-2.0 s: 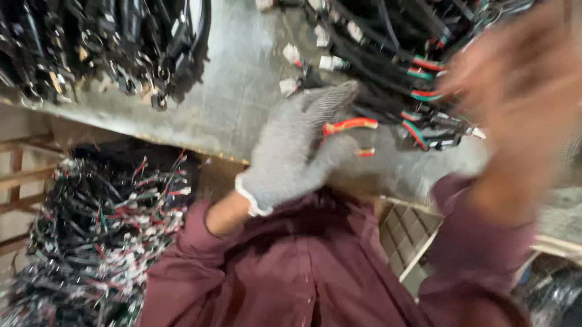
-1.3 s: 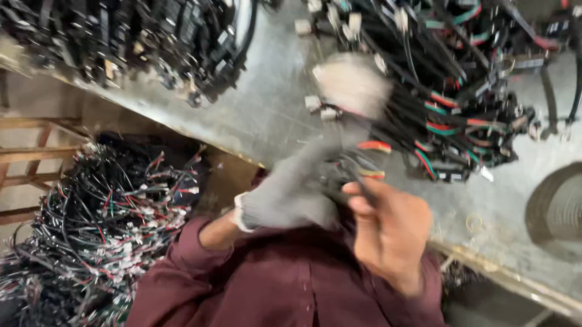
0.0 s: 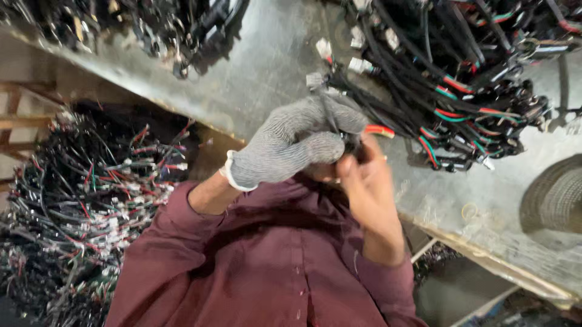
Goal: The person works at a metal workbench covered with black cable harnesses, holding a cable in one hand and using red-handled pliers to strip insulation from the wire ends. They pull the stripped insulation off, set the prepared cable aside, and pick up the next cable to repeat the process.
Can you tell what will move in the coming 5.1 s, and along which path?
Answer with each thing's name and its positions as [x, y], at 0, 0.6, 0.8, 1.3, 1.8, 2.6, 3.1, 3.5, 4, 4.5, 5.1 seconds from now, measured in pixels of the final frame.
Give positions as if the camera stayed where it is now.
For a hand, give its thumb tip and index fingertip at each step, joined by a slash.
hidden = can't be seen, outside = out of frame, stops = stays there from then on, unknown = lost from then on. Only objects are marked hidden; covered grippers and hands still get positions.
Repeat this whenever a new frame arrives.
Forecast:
red and yellow pliers: [371, 133] [371, 133] [371, 133] [371, 133] [371, 133] [405, 145] [368, 156] [364, 157] [352, 167] [361, 170] [380, 133]
black cable harness with key switch: [332, 123] [299, 146] [323, 119] [318, 131] [341, 149] [376, 123] [383, 136] [372, 125] [379, 125] [386, 154] hidden
left hand: [335, 141]/[352, 127] [345, 170]/[354, 126] [344, 169]/[354, 134] [346, 184]/[366, 148] [349, 189]/[356, 178] [334, 156]/[350, 137] [322, 165]/[330, 132] [337, 174]/[340, 122] [319, 169]/[338, 126] [333, 196]/[347, 144] [300, 106]/[289, 50]
right hand: [350, 153]/[352, 132] [354, 169]/[357, 143] [356, 166]/[356, 138] [345, 174]/[331, 152] [334, 192]/[325, 159] [369, 147]/[371, 131] [339, 143]/[363, 144] [340, 162]/[360, 151] [329, 175]/[346, 160] [334, 163]/[346, 150] [431, 101]/[442, 96]

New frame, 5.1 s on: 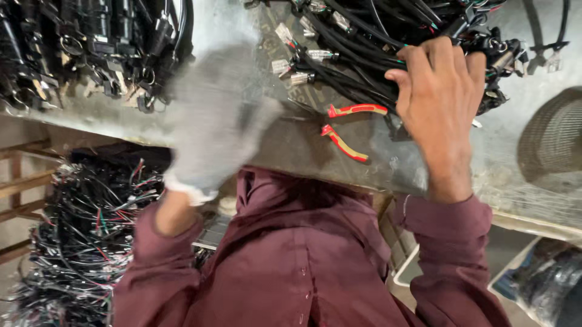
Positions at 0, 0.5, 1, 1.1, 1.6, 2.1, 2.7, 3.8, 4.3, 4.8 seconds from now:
black cable harness with key switch: hidden [536, 103] [443, 177] [417, 207] [308, 159] [424, 225] [309, 109] [296, 115] [249, 150] [283, 88]
left hand: [265, 108]/[236, 55] [349, 166]/[358, 120] [329, 171]/[331, 158] [331, 167]/[332, 154] [285, 146]/[303, 154] [399, 255]/[403, 226] [318, 139]/[323, 120] [332, 168]/[331, 133] [323, 190]/[328, 176] [295, 126]/[300, 104]
right hand: [397, 69]/[407, 62] [581, 70]/[541, 68] [429, 209]/[382, 210] [401, 229]/[365, 224] [307, 164]/[323, 163] [510, 234]/[518, 195] [327, 150]/[318, 130] [333, 154]/[319, 144] [326, 190]/[300, 168] [304, 156]/[337, 113]

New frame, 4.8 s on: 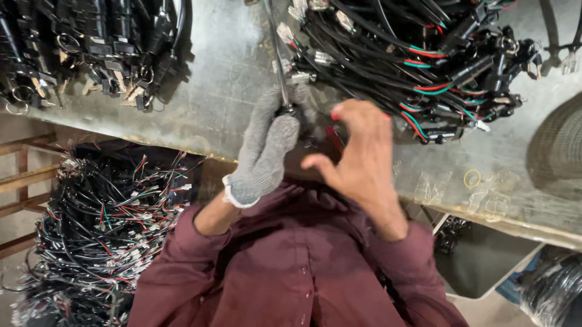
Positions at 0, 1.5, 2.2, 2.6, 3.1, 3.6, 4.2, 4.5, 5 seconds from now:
red and yellow pliers: [335, 127] [334, 155] [335, 161] [342, 172] [353, 130] stops
black cable harness with key switch: [284, 89] [344, 115] [353, 113] [358, 156] [110, 39] hidden hidden hidden hidden
black cable harness with key switch: hidden hidden hidden hidden hidden hidden [292, 221] [293, 170] [266, 139]
left hand: [296, 129]/[302, 106] [315, 174]/[301, 119] [314, 172]/[309, 118] [316, 192]/[321, 143] [160, 85]/[75, 34] [320, 147]/[318, 93] [332, 166]/[339, 154] [276, 156]/[277, 133] [297, 173]/[307, 168]
right hand: [305, 158]/[340, 115] [327, 157]/[342, 146] [319, 169]/[333, 158] [318, 161]/[329, 146] [379, 99]/[396, 77] unknown

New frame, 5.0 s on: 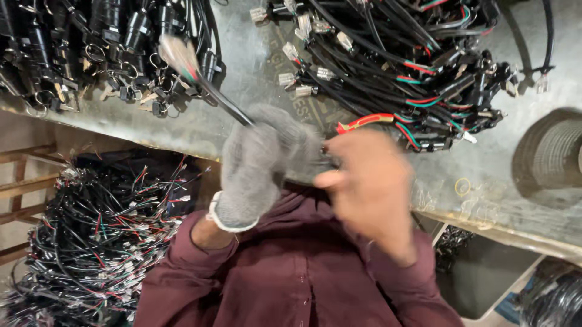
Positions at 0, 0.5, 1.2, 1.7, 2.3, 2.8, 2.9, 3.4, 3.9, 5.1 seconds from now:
red and yellow pliers: [351, 127] [351, 127] [351, 127] [351, 127] [351, 127] [351, 127] [351, 127] [398, 157] [353, 162] [339, 170]
black cable harness with key switch: [273, 141] [387, 207] [281, 147] [311, 117] [287, 159] [328, 110] [307, 103] [359, 124] [367, 143] [366, 184]
left hand: [301, 173]/[309, 169] [355, 225]/[355, 207] [328, 163]/[315, 134] [334, 172]/[335, 134] [326, 205]/[333, 191] [323, 150]/[330, 124] [311, 145]/[319, 118] [326, 176]/[331, 144] [329, 197]/[320, 132] [323, 214]/[341, 159]
right hand: [325, 172]/[343, 165] [550, 222]/[503, 226] [341, 160]/[338, 139] [346, 164]/[339, 143] [328, 196]/[302, 160] [337, 157]/[344, 144] [314, 176]/[344, 131] [349, 157]/[352, 143] [319, 155]/[348, 152] [310, 176]/[333, 166]

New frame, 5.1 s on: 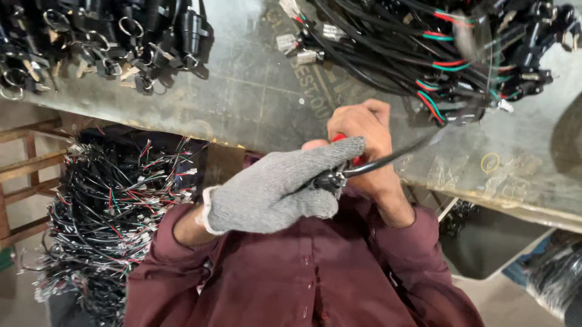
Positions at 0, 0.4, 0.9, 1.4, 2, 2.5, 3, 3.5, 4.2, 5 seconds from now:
red and yellow pliers: [347, 149] [343, 116] [354, 110] stops
black cable harness with key switch: [377, 163] [313, 94] hidden hidden hidden hidden hidden hidden hidden hidden
black cable harness with key switch: hidden hidden hidden hidden [500, 103] [291, 156] [404, 227] [367, 140] [270, 143] [303, 107]
left hand: [328, 197]/[350, 135] [298, 126]/[286, 84] [274, 97]/[249, 36] [342, 135]/[346, 82] [372, 143]/[376, 114] [275, 138]/[277, 116] [377, 256]/[383, 223] [319, 165]/[342, 181] [342, 158]/[310, 82] [342, 166]/[351, 138]
right hand: [316, 150]/[341, 139] [321, 129]/[354, 106] unknown

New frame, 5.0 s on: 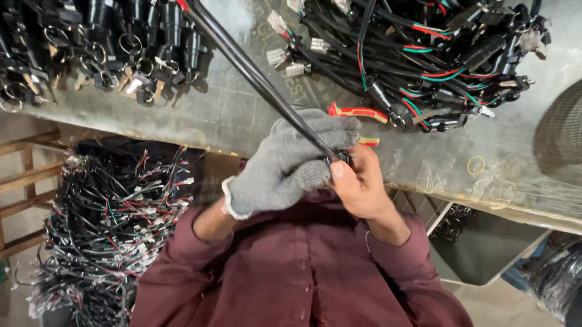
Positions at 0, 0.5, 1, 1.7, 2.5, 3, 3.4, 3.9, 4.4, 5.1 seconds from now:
red and yellow pliers: [347, 116] [347, 116] [334, 120] [333, 138] [330, 148] [339, 158] [311, 113] [319, 111] stops
black cable harness with key switch: [291, 116] [273, 150] [257, 80] [350, 114] [342, 103] [353, 135] hidden hidden hidden hidden
black cable harness with key switch: hidden hidden hidden hidden hidden hidden hidden [401, 104] [370, 123] [307, 135]
left hand: [329, 173]/[337, 146] [314, 184]/[320, 172] [260, 128]/[257, 104] [291, 157]/[291, 111] [287, 160]/[292, 118] [305, 192]/[320, 136] [86, 33]/outside [365, 161]/[366, 106] [326, 172]/[336, 145] [295, 141]/[304, 122]
right hand: [334, 157]/[319, 140] [318, 187]/[304, 155] [320, 135]/[344, 108] [308, 123]/[340, 126] [315, 148]/[334, 142] [312, 158]/[322, 139] [308, 125]/[345, 86] [386, 115]/[395, 120] [391, 106]/[358, 102] [313, 160]/[324, 156]

